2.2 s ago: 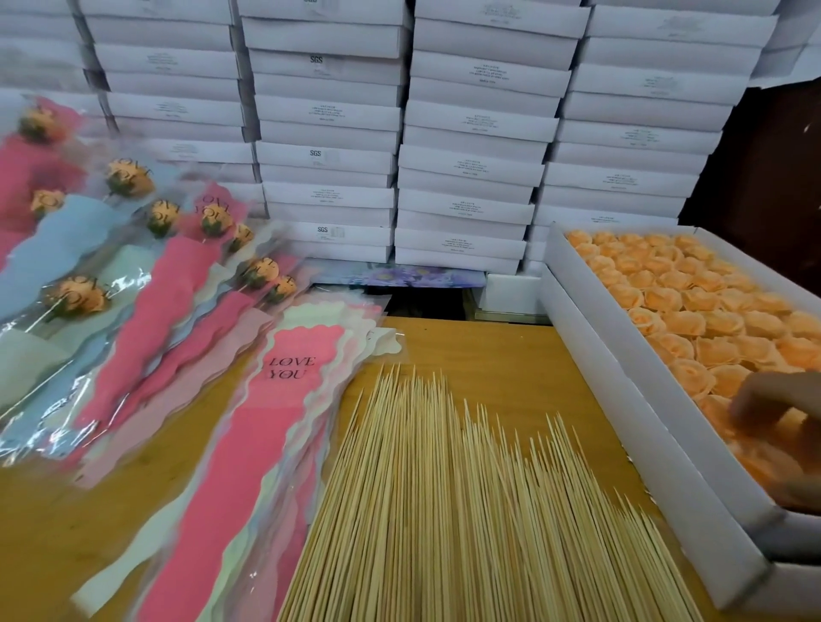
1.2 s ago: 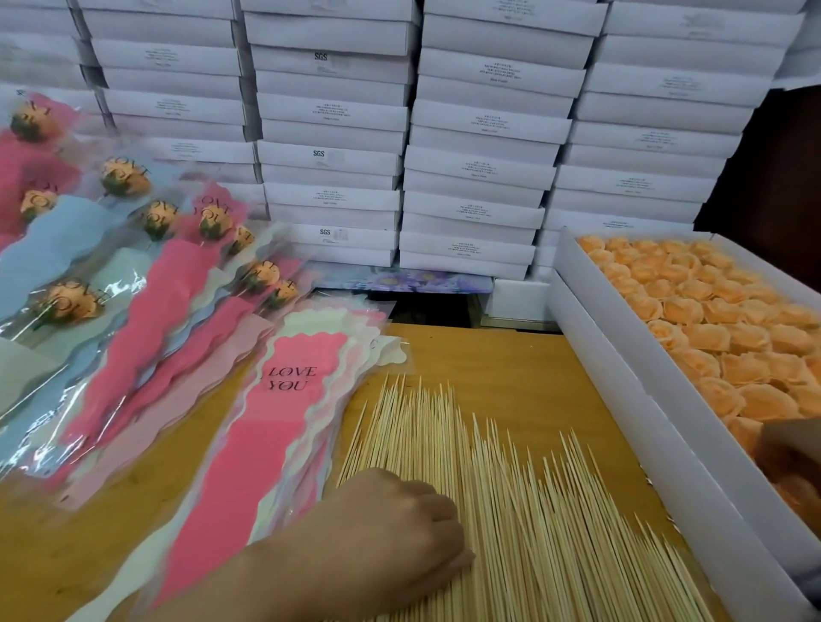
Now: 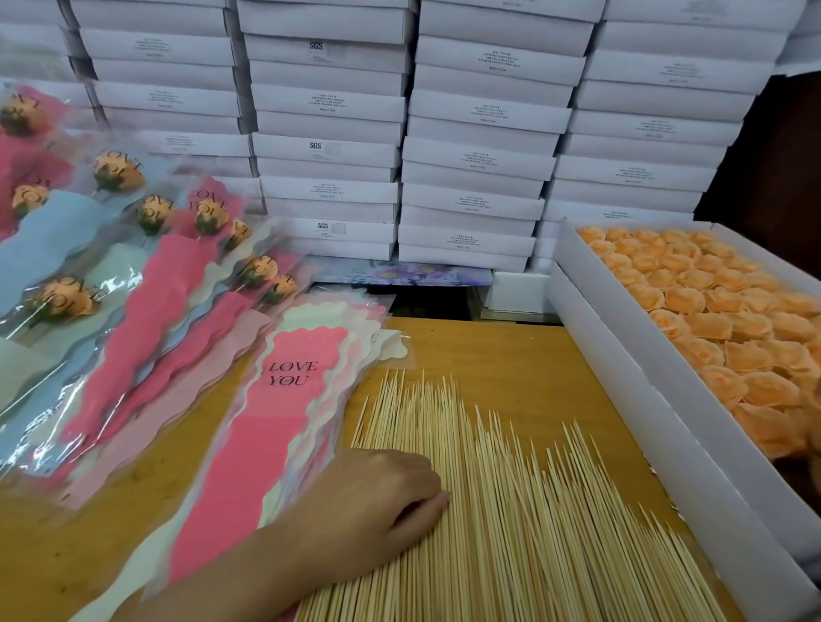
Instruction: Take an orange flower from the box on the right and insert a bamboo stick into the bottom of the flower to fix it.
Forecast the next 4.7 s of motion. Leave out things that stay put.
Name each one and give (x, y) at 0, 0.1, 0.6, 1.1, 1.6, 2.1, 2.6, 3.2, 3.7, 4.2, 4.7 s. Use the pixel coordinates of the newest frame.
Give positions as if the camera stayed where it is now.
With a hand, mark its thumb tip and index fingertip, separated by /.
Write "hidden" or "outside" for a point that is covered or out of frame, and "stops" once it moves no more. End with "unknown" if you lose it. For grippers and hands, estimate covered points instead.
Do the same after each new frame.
orange rose head: hidden hidden (473, 412) (425, 420) (392, 378) (391, 378) (392, 380) (386, 381) (397, 384) (398, 390) (400, 393)
bamboo stick: hidden hidden hidden hidden hidden hidden (515, 494) (568, 501) (520, 530) stops

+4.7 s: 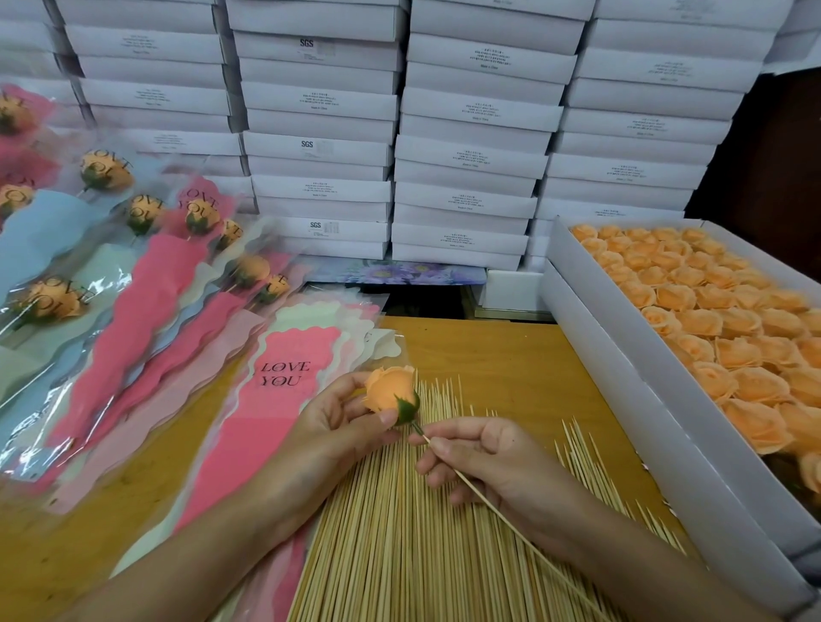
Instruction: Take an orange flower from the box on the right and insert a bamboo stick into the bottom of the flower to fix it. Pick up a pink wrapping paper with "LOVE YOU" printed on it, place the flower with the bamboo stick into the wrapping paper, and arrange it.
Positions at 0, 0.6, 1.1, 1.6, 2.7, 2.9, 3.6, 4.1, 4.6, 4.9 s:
orange rose head: (393, 392) (394, 403) (342, 330) (307, 301) (440, 263) (441, 263) (456, 260) (501, 257) (492, 263) (497, 256)
bamboo stick: (513, 528) (517, 532) (484, 493) (493, 467) (488, 413) (489, 413) (495, 411) (512, 402) (506, 405) (501, 401)
pink LOVE YOU wrapping sleeve: (239, 453) (239, 453) (239, 453) (239, 453) (229, 479) (229, 478) (246, 479) (374, 500) (369, 523) (383, 537)
left hand: (396, 416)/(399, 382) (401, 427)/(413, 381) (341, 353)/(354, 333) (271, 307)/(302, 311) (286, 392)/(269, 344) (285, 392)/(277, 339) (286, 382)/(302, 334) (391, 422)/(387, 355) (378, 405)/(365, 406) (380, 435)/(403, 380)
right hand: (427, 445)/(406, 438) (431, 448)/(430, 432) (425, 430)/(403, 444) (438, 416)/(426, 462) (472, 391)/(454, 425) (472, 392)/(453, 426) (486, 385)/(459, 412) (503, 376)/(480, 396) (495, 382)/(473, 403) (493, 372)/(468, 390)

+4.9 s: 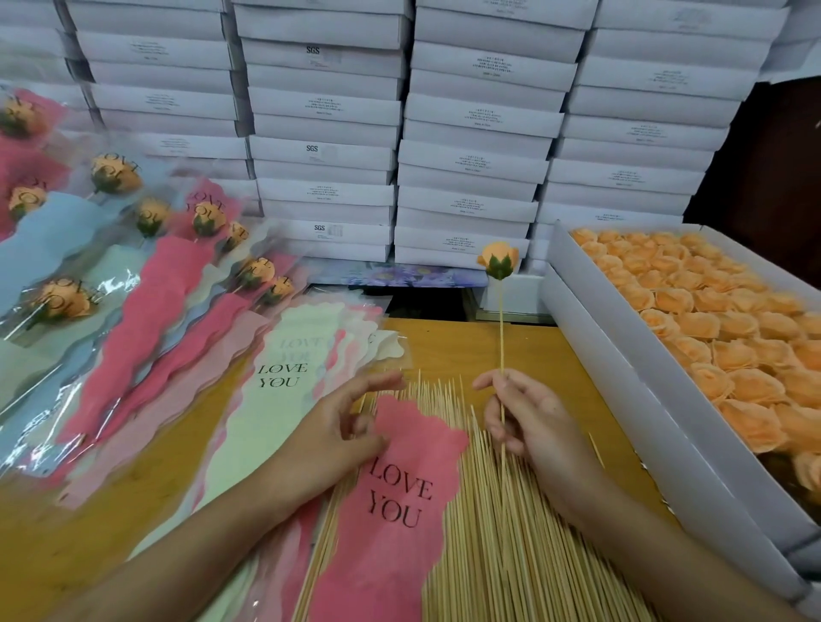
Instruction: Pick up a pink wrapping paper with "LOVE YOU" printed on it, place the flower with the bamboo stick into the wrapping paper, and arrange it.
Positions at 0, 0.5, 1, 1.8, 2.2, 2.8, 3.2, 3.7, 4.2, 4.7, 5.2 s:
orange rose head: (499, 259) (589, 175) (650, 174) (590, 215) (515, 236) (469, 249) (497, 226) (526, 231) (490, 268) (467, 302) (477, 301)
bamboo stick: (503, 400) (511, 322) (513, 300) (491, 334) (445, 384) (414, 422) (431, 392) (447, 394) (423, 432) (409, 453) (406, 451)
pink LOVE YOU wrapping sleeve: (387, 532) (391, 543) (400, 542) (400, 544) (400, 543) (393, 536) (401, 518) (408, 520) (401, 520) (399, 519) (392, 515)
left hand: (384, 433)/(406, 380) (387, 409)/(378, 394) (386, 408)/(382, 405) (386, 407)/(384, 407) (386, 404)/(384, 408) (379, 388)/(387, 369) (420, 464)/(425, 440) (420, 492)/(399, 442) (416, 471)/(402, 447) (415, 471)/(408, 453) (413, 457)/(408, 457)
right hand: (495, 372)/(470, 390) (515, 295)/(490, 288) (505, 299)/(493, 293) (501, 310)/(478, 307) (459, 341)/(437, 348) (417, 369)/(407, 382) (434, 354)/(427, 334) (517, 283)/(514, 252) (494, 305)/(463, 300) (474, 310)/(439, 345) (483, 313)/(484, 306)

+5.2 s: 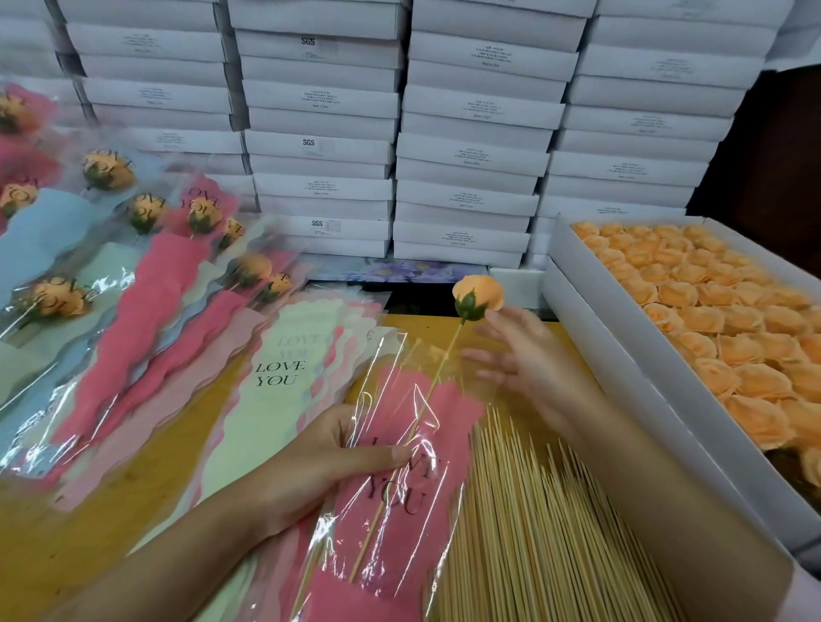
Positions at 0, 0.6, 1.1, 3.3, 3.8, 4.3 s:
orange rose head: (477, 296) (477, 322) (455, 333) (414, 417) (410, 433) (413, 441)
bamboo stick: (405, 449) (399, 466) (391, 468) (364, 496) (357, 507) (362, 508)
pink LOVE YOU wrapping sleeve: (391, 516) (382, 520) (378, 520) (360, 522) (353, 532) (349, 533)
right hand: (484, 308)/(484, 302) (489, 312)/(467, 288) (461, 326)/(449, 307) (428, 342)/(436, 360) (415, 393)/(427, 389) (418, 388)/(430, 381)

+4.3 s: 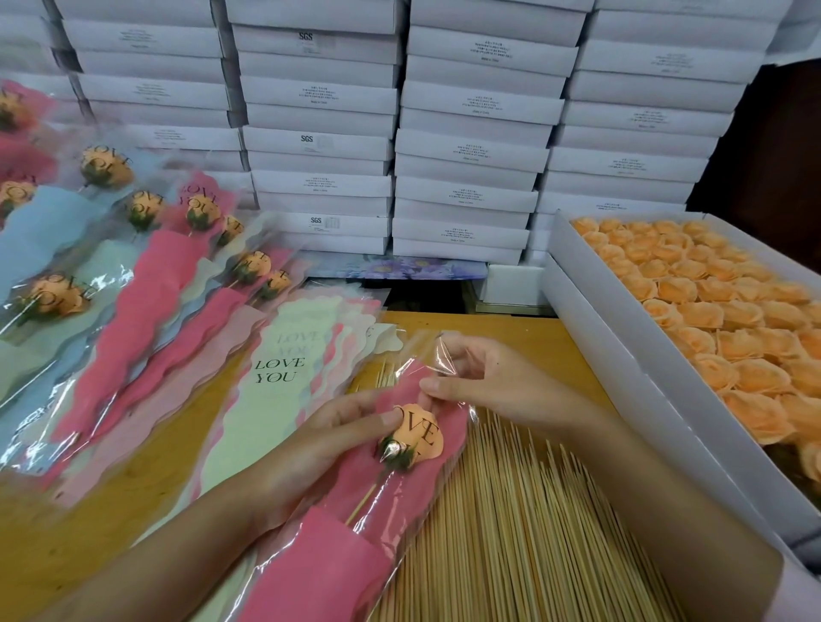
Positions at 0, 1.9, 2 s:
orange rose head: (412, 437) (469, 377) (466, 373)
pink LOVE YOU wrapping sleeve: (349, 528) (325, 489) (306, 483)
right hand: (417, 384)/(429, 378) (517, 323)/(510, 342) (523, 322)/(510, 340)

